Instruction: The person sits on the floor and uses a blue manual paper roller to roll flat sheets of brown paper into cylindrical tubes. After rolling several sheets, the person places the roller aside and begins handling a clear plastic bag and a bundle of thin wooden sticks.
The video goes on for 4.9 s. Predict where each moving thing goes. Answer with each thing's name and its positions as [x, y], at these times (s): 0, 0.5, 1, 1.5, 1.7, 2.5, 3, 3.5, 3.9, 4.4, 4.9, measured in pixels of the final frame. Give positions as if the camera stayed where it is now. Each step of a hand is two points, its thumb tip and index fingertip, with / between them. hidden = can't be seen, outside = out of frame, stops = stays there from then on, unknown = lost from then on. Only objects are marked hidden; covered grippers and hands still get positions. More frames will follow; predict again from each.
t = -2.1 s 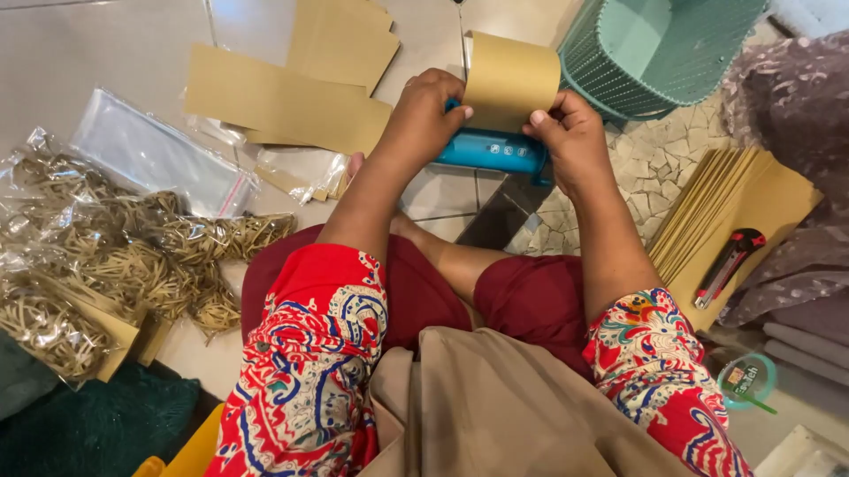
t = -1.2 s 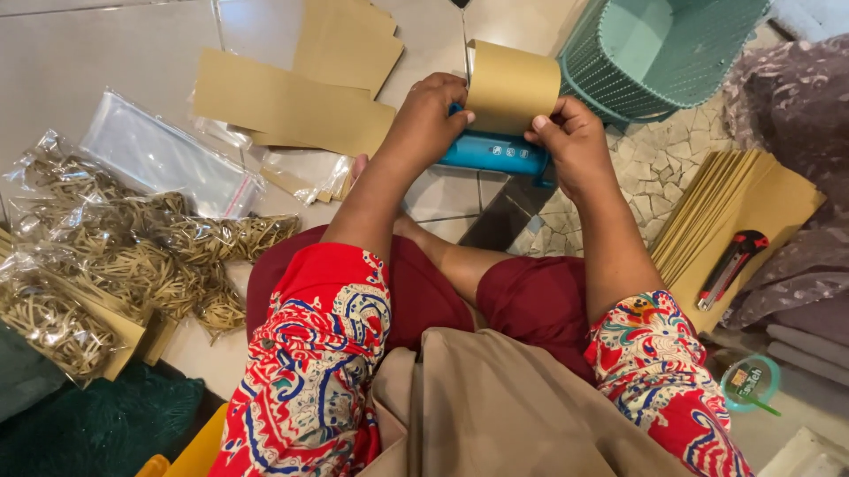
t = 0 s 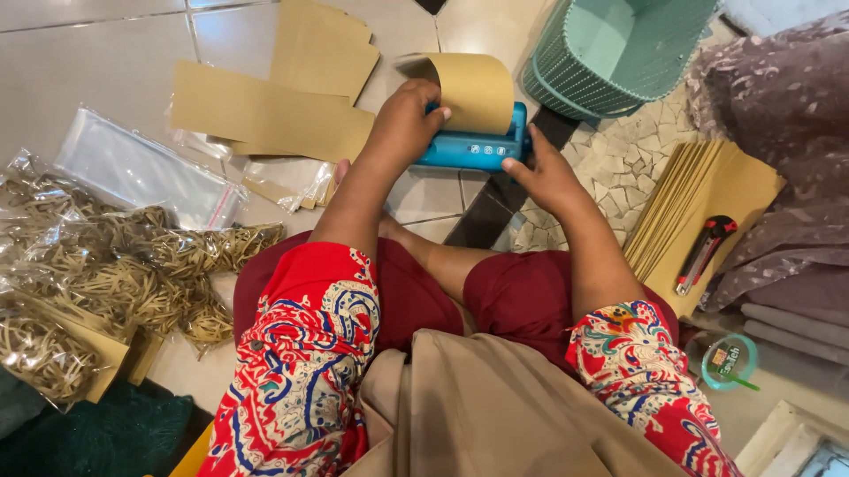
blue hand-crank paper roller: [472, 146] [470, 147] [471, 147] [472, 143] [471, 143] [475, 133] [464, 128] stops
left hand: [446, 110]/[442, 110] [446, 112]/[445, 105] [447, 113]/[444, 109] [448, 113]/[446, 108] [447, 114]/[443, 113] [443, 119]/[427, 64] [487, 163]/[504, 145] [489, 161]/[504, 140] [476, 158]/[504, 140] [488, 164]/[501, 145] [490, 157]/[501, 141]
right hand: [505, 161]/[532, 123] [512, 114]/[516, 109] [515, 123]/[528, 93] [506, 157]/[528, 112] [505, 159]/[530, 106] [504, 146]/[522, 95] [509, 154]/[524, 101] [535, 174]/[543, 149] [544, 102]/[553, 98] [542, 86]/[538, 74] [527, 83]/[523, 72]

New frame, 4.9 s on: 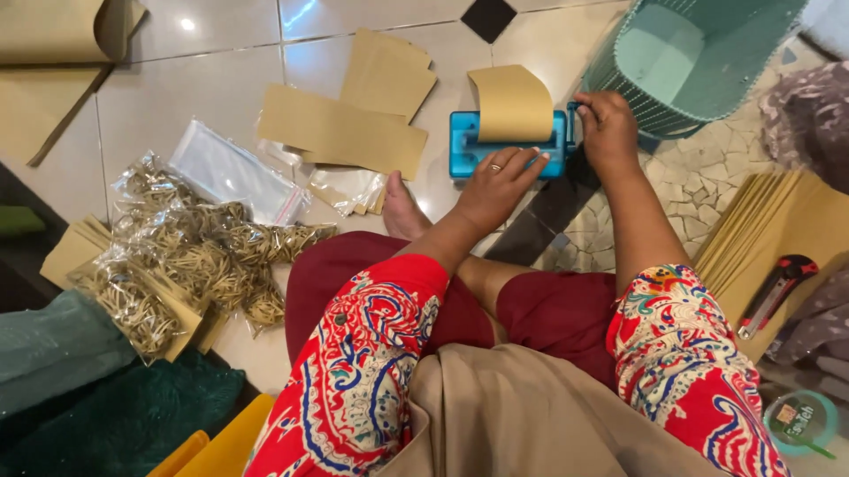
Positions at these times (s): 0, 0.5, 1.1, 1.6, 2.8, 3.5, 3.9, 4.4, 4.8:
brown paper strip: [512, 103] [516, 107] [520, 114] [519, 113] [523, 97] [523, 83] [531, 81] [534, 90] [532, 99]
right hand: [579, 105]/[575, 95] [562, 188]/[572, 178] [591, 187]/[591, 169] [602, 127]/[602, 115] [596, 165]/[591, 150] [573, 148]/[568, 144] [579, 200]/[580, 185] [594, 176]/[597, 158] [593, 100]/[599, 97]

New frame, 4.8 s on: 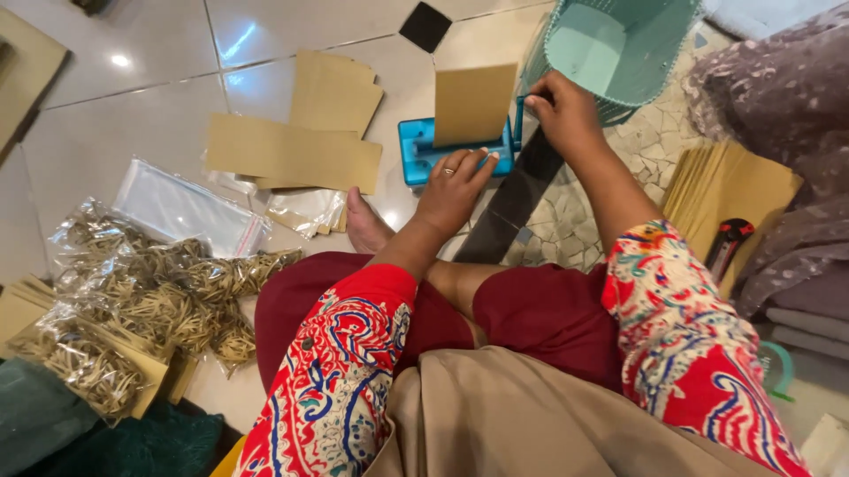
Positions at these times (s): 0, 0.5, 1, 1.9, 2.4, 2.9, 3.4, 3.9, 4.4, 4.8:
brown paper strip: [474, 105] [474, 125] [474, 126] [467, 134] [470, 137] [471, 136] [468, 140] [471, 141] hidden hidden
right hand: [530, 100]/[535, 96] [524, 162]/[522, 162] [534, 184]/[536, 171] [510, 115]/[518, 123] [525, 187]/[526, 183] [540, 150]/[535, 140] [514, 101]/[518, 106] [520, 174]/[519, 184] [540, 166]/[536, 162] [521, 86]/[518, 93]

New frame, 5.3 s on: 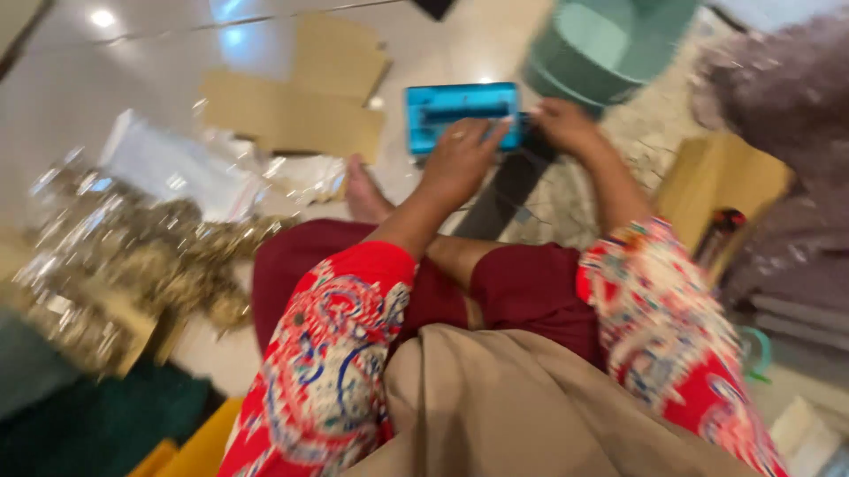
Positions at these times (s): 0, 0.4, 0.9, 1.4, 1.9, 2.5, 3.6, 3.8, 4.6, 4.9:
brown paper strip: [291, 115] [291, 115] [299, 109] [377, 27] [493, 56] [482, 66] [468, 76] stops
brown paper strip: [276, 148] [273, 139] [269, 127] [331, 18] [424, 38] [386, 47] hidden hidden [408, 58] [407, 58]
left hand: [494, 150]/[507, 122] [295, 84]/[304, 98] [297, 131]/[298, 137] [359, 47]/[352, 33] [437, 70]/[416, 38] [377, 79]/[396, 35] [440, 95]/[425, 103] stops
right hand: [530, 113]/[530, 110] [516, 168]/[505, 162] [463, 212]/[458, 202] [506, 116]/[504, 79] [520, 93]/[518, 86] [508, 76]/[510, 62] [496, 94]/[495, 94] stops

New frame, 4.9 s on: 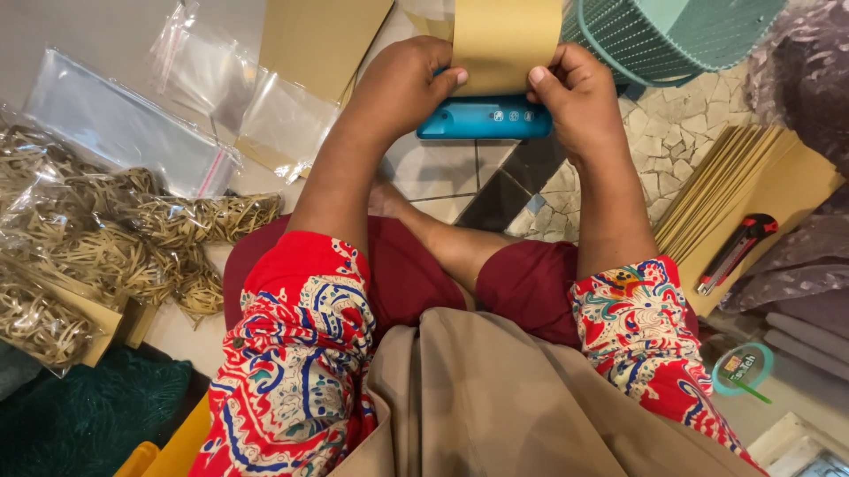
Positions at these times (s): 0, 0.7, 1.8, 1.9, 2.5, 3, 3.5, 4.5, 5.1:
blue hand-crank paper roller: [484, 113] [487, 115] [486, 112] [486, 112] [453, 110] [453, 104] [451, 105] [491, 112] [496, 106]
brown paper strip: [505, 45] [492, 37] [496, 45] [496, 45] [496, 45] [488, 35] [479, 40] [483, 51] [481, 46]
brown paper strip: [430, 21] [426, 20] [335, 3] outside [547, 192] [551, 189] [560, 189] outside outside
left hand: [463, 74]/[447, 81] [460, 77]/[447, 82] [398, 27]/outside [410, 38]/outside [483, 175]/[513, 163] [490, 178]/[503, 163] [489, 183]/[512, 160] [412, 72]/[342, 36] [487, 115]/[427, 30]
right hand: [536, 73]/[535, 76] [528, 129]/[556, 58] [532, 138]/[557, 61] [531, 138]/[556, 61] [537, 150]/[556, 103] [569, 158]/[584, 111] [584, 49]/[596, 50] [557, 95]/[545, 77] [561, 109]/[545, 83]

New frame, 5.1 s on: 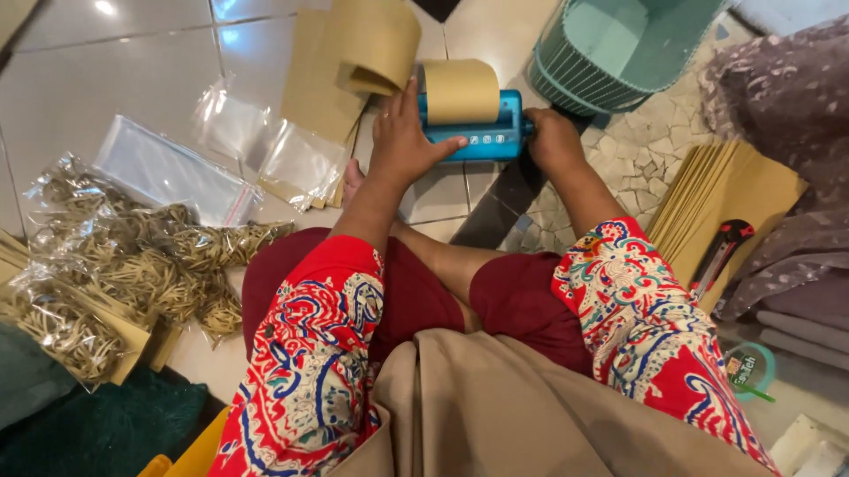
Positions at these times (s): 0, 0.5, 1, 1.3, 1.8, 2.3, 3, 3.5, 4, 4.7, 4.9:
brown paper strip: [460, 90] [464, 96] [462, 98] [461, 93] [458, 91] [457, 89] [461, 84] [458, 71] [471, 113] [468, 131] [466, 120]
left hand: [465, 139]/[411, 77] [467, 141]/[415, 82] [466, 144]/[420, 82] [467, 143]/[423, 86] [461, 146]/[418, 85] [462, 154]/[414, 92] [462, 159]/[419, 95] [462, 150]/[418, 92] [461, 158]/[416, 95] [462, 152]/[422, 96] [462, 149]/[419, 94]
right hand: [534, 136]/[518, 116] [531, 181]/[534, 168] [550, 164]/[546, 155] [557, 146]/[549, 143] [532, 79]/[530, 84] [520, 156]/[516, 161] [549, 145]/[550, 129] [519, 111]/[519, 108] [534, 189]/[537, 175] [533, 85]/[543, 89] [525, 98]/[527, 98]

